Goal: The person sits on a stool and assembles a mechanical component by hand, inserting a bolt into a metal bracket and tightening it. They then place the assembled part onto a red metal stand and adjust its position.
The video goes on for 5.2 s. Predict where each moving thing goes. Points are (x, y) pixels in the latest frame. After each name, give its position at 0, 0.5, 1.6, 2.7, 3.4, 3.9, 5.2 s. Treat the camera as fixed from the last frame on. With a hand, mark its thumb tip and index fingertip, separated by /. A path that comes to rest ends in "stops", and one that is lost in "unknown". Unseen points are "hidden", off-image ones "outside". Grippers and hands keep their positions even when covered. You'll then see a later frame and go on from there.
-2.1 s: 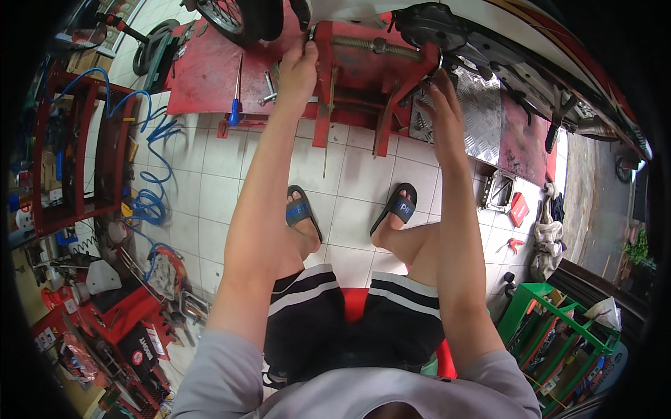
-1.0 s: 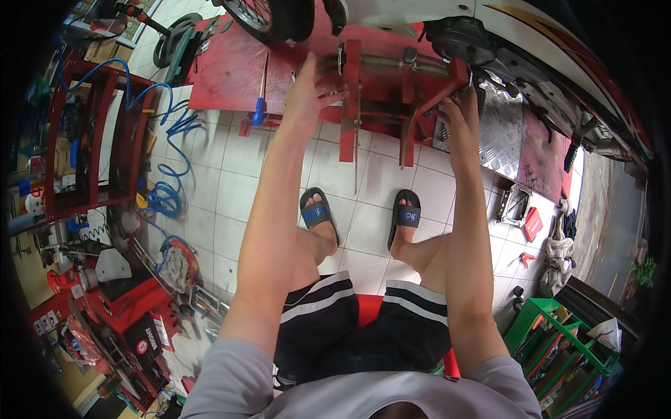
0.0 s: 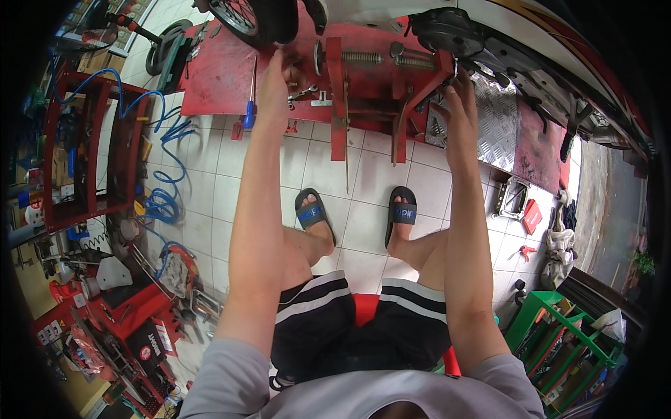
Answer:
large threaded metal screw with handle: (350, 57) (346, 58) (344, 58) (340, 58) (336, 58) (332, 59) (327, 59)
left hand: (283, 51)/(297, 47) (275, 52)/(292, 49) (280, 49)/(299, 50) (271, 49)/(288, 45) (266, 50)/(284, 46) stops
right hand: (451, 88)/(460, 69) (435, 95)/(452, 59) (433, 99)/(453, 63) stops

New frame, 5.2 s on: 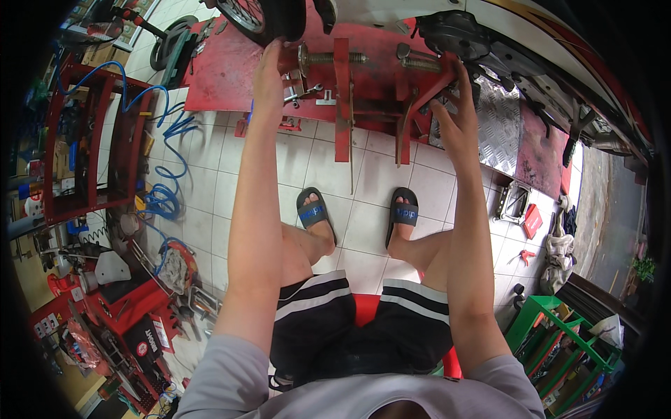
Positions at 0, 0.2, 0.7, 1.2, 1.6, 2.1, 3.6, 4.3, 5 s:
large threaded metal screw with handle: (333, 58) (334, 57) (345, 60) (335, 61) (331, 60) (330, 62) (351, 67) stops
left hand: (269, 44)/(288, 44) (277, 46)/(296, 48) (280, 48)/(292, 49) (284, 48)/(304, 56) (282, 46)/(300, 38) (275, 47)/(295, 49) (326, 60)/(327, 47) (320, 59)/(326, 54) (303, 53)/(320, 58)
right hand: (436, 103)/(459, 64) (450, 104)/(465, 74) (379, 93)/(382, 67) (368, 65)/(370, 56) (367, 61)/(368, 57) (348, 75)/(360, 45) (361, 87)/(370, 60) (363, 85)/(387, 60) (364, 84)/(382, 55)

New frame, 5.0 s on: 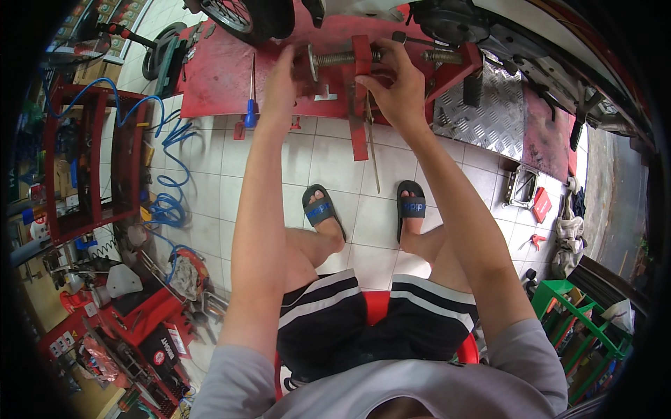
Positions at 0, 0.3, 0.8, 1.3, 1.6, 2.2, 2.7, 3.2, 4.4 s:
left hand: (293, 50)/(312, 54) (285, 49)/(310, 47) (277, 51)/(302, 46) (269, 53)/(294, 45) (271, 55)/(287, 46) (271, 56)/(289, 48) stops

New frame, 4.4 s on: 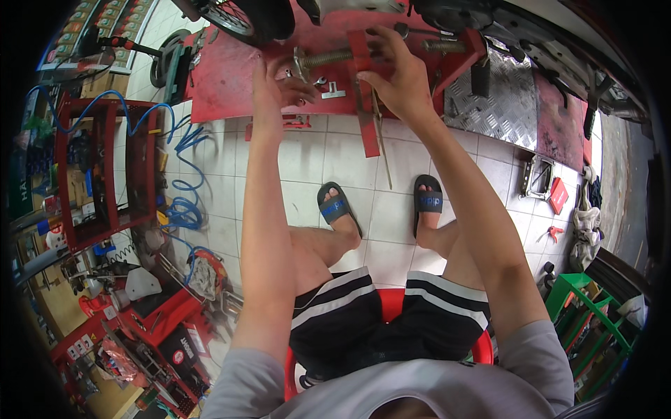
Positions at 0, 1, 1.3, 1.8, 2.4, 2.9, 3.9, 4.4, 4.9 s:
left hand: (269, 58)/(294, 48) (274, 56)/(286, 42) (300, 64)/(300, 37) (291, 54)/(302, 41) (294, 51)/(305, 42) (291, 51)/(302, 46) (289, 56)/(301, 47) (286, 57)/(300, 53) (281, 56)/(296, 46)
right hand: (361, 74)/(374, 32) (363, 73)/(376, 33) (362, 74)/(374, 33) (366, 73)/(373, 47) stops

